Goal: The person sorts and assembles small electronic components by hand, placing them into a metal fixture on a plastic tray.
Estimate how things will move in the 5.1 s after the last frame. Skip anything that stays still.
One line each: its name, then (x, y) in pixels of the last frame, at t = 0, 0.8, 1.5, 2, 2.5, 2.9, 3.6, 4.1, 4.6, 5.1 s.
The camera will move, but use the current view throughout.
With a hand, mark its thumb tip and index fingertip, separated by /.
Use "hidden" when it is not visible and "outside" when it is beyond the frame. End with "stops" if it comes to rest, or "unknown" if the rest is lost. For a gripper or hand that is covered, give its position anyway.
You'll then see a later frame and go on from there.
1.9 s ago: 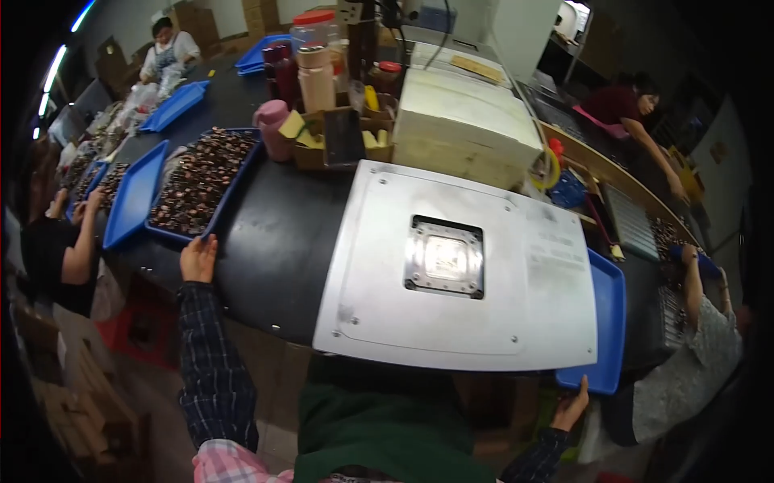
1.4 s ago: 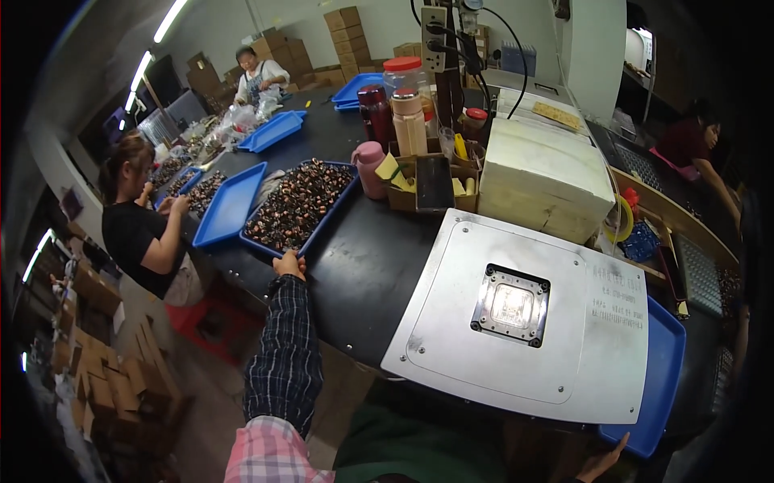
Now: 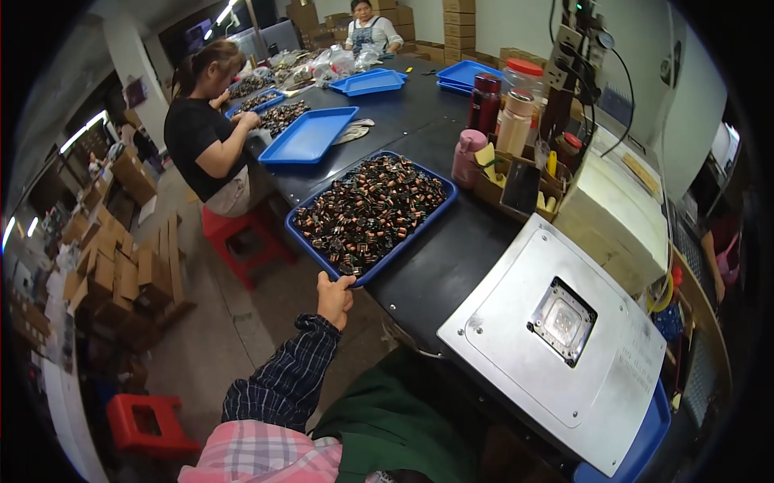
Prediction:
blue tray full of copper coil components: (371, 215) (376, 219) (374, 227) (372, 222) (372, 227) (368, 204) (603, 246) (604, 255) (612, 245) (612, 244)
left hand: (352, 276)/(337, 274) (331, 248)/(325, 238) (311, 230)/(311, 221) (293, 190)/(302, 190) (293, 204)/(299, 202) (269, 172)/(281, 167) (570, 142)/(574, 151) (593, 166)/(594, 175) (582, 176)/(579, 177) (577, 173)/(572, 175)
right hand: outside (426, 163)/(421, 151) (432, 182)/(432, 177) (416, 159)/(416, 172) (425, 162)/(428, 168) (446, 136)/(449, 139) (679, 257)/(674, 256) (688, 276)/(683, 274) (688, 290)/(681, 295) (688, 281)/(679, 295)

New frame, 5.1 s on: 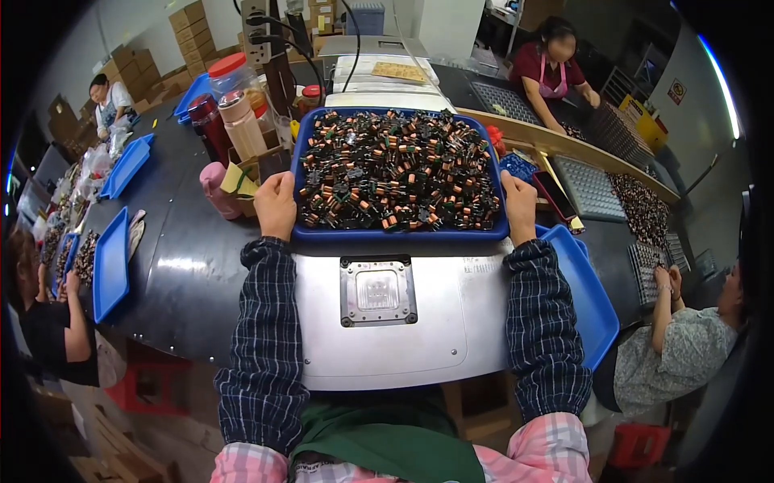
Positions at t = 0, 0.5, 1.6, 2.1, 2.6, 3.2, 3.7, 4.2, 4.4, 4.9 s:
empty blue plastic tray: (582, 296) (582, 296) (632, 252) (195, 343) (205, 344) (251, 292) (288, 288) (373, 285) (356, 283) (260, 305)
empty blue plastic tray: (573, 242) (573, 242) (573, 242) (573, 242) (573, 242) (559, 288) (562, 288) (573, 277) (573, 270) (562, 275)
left hand: (291, 172)/(291, 173) (311, 167)/(312, 169) (246, 249)/(225, 225) (154, 440)/(161, 415) (211, 414)/(193, 404) (289, 388)/(264, 370) (276, 380)/(276, 367) (410, 358)/(386, 337) (397, 358)/(375, 335) (288, 381)/(269, 360)
right hand: (505, 171)/(502, 188) (558, 191)/(561, 181) (612, 353)/(622, 351) (228, 410)/(208, 407) (357, 348)/(340, 329) (533, 345)/(543, 333) (543, 333)/(547, 331) (565, 322)/(571, 313) (563, 319)/(569, 309) (532, 342)/(535, 336)

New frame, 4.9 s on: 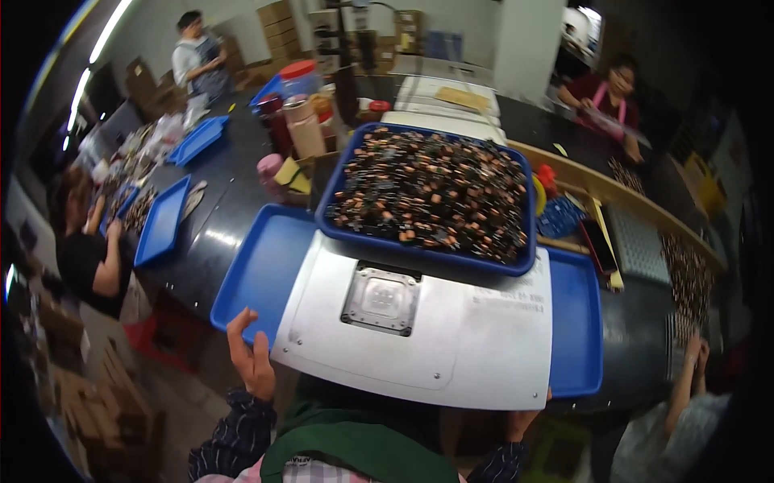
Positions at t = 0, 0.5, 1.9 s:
empty blue plastic tray: (266, 273) (250, 283) (274, 282)
empty blue plastic tray: (571, 324) (551, 332) (551, 332)
left hand: (261, 335)/(253, 312) (276, 350)/(274, 351) (293, 369)/(293, 364)
right hand: (518, 386)/(525, 381) (486, 346)/(502, 334) (356, 400)/(385, 367)

